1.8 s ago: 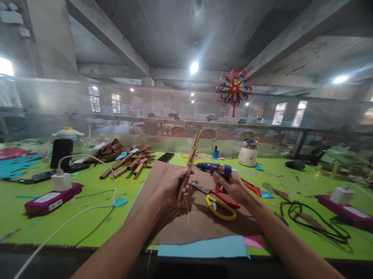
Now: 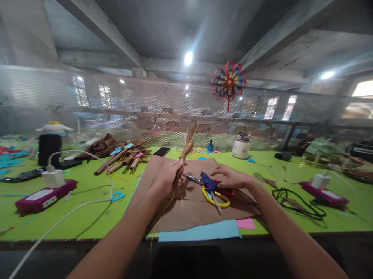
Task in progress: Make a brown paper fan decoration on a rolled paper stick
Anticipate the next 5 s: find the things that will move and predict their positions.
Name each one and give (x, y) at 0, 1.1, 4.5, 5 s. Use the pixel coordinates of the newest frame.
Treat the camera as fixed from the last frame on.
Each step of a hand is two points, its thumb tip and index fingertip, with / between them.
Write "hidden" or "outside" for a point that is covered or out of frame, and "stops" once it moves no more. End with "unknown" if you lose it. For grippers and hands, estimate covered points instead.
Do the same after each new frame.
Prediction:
blue hot glue gun: (209, 183) (222, 186) stops
right hand: (217, 184)/(210, 177) (198, 163)/(200, 160) (196, 174)/(189, 157) (196, 174)/(189, 157)

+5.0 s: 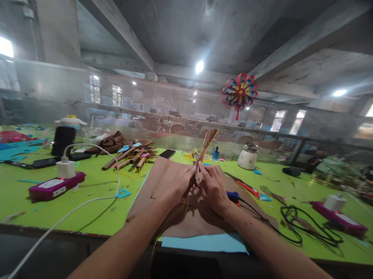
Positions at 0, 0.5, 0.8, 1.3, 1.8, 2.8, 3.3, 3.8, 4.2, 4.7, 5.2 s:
brown paper fan on rolled stick with yellow string: (199, 162) (195, 159) (194, 158) (194, 161) (187, 164) (184, 162) (181, 159) (188, 158) (191, 158) stops
light blue paper flower: hidden hidden hidden hidden hidden (196, 178) (206, 171) (199, 172) stops
left hand: (199, 166)/(201, 173) (199, 165)/(196, 175) (198, 165)/(194, 172) (198, 167)/(194, 171) (191, 165)/(191, 166) (190, 163)/(189, 164) (187, 162)/(185, 167) (195, 164)/(193, 169) (202, 173)/(196, 173) (201, 171)/(197, 174) (203, 175)/(200, 177)
right hand: (204, 180)/(198, 161) (208, 176)/(208, 157) (206, 169)/(203, 169) (221, 158)/(214, 163) (215, 161)/(210, 171) (201, 182)/(201, 187) (208, 175)/(212, 180) (201, 172)/(201, 176) (199, 173)/(199, 176) (200, 172)/(201, 177) (201, 172)/(203, 179)

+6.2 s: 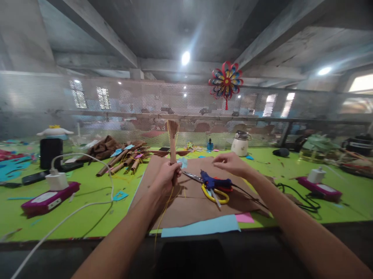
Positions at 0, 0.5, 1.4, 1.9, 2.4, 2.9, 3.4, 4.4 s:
brown paper fan on rolled stick with yellow string: (173, 156) (169, 156) (179, 157) stops
blue hot glue gun: (212, 182) (209, 179) (202, 154) stops
light blue paper flower: (183, 163) (178, 165) (188, 169) stops
left hand: (183, 164)/(179, 166) (178, 167)/(175, 169) (189, 169)/(183, 170) stops
right hand: (214, 166)/(212, 167) (217, 183)/(212, 177) (203, 159)/(201, 169) (204, 159)/(202, 169) unknown

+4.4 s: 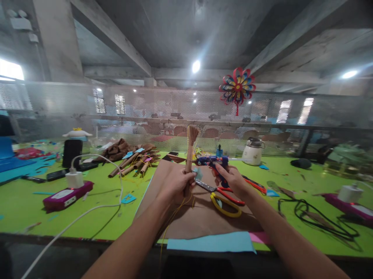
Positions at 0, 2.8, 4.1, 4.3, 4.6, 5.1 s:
brown paper fan on rolled stick with yellow string: (189, 161) (193, 164) (191, 163) (191, 163) (190, 157) (181, 155)
blue hot glue gun: (214, 161) (217, 159) (217, 160) (222, 158) (232, 162) (213, 171)
light blue paper flower: (198, 174) (201, 177) (199, 175) (199, 175) (197, 171) (191, 165)
left hand: (199, 176)/(193, 176) (203, 178)/(195, 178) (201, 175)/(193, 176) (201, 175)/(194, 176) (198, 174)/(192, 173) (193, 167)/(184, 169)
right hand: (215, 166)/(213, 173) (218, 164)/(217, 173) (216, 166)/(220, 173) (220, 164)/(221, 170) (228, 165)/(229, 165) (216, 173)/(216, 173)

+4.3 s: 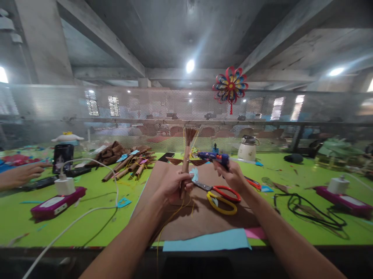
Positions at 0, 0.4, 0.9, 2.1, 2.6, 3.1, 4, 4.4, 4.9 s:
brown paper fan on rolled stick with yellow string: (186, 164) (185, 158) (176, 156) (181, 160) (183, 161) (181, 160) (185, 161) (189, 158) (191, 159)
blue hot glue gun: (216, 157) (227, 161) (209, 170) hidden hidden hidden hidden hidden hidden
light blue paper flower: (194, 175) (192, 171) (186, 166) (195, 171) (195, 174) (195, 171) (194, 163) stops
left hand: (196, 176)/(189, 177) (193, 174)/(188, 174) (188, 167)/(179, 170) (191, 173)/(190, 170) (193, 173)/(192, 172) (193, 172)/(190, 172) (190, 175)/(192, 172) (194, 178)/(191, 180) (195, 178)/(193, 180)
right hand: (214, 164)/(216, 169) (223, 163)/(224, 164) (212, 173)/(212, 172) (197, 171)/(199, 173) (198, 174)/(200, 175) (199, 173)/(201, 177) (199, 166)/(198, 167) (195, 165)/(196, 167) (196, 166)/(198, 170)

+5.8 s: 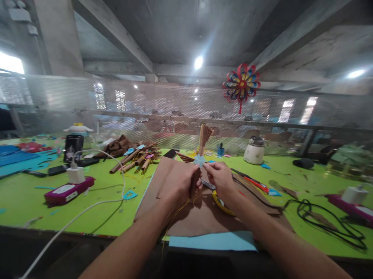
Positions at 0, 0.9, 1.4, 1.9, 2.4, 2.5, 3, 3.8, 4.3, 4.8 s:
left hand: (200, 166)/(200, 176) (200, 165)/(201, 177) (201, 166)/(200, 177) (202, 166)/(201, 177) (201, 165)/(201, 176) (201, 165)/(200, 176) (199, 163)/(203, 175) (196, 158)/(207, 173) (194, 158)/(205, 171) (199, 164)/(199, 171)
right hand: (203, 164)/(206, 170) (203, 164)/(205, 169) (204, 164)/(205, 169) (204, 164)/(205, 169) (203, 165)/(206, 169) (204, 165)/(207, 168) (203, 174)/(197, 162) (200, 176)/(199, 160) (197, 175)/(198, 160) (208, 168)/(203, 172)

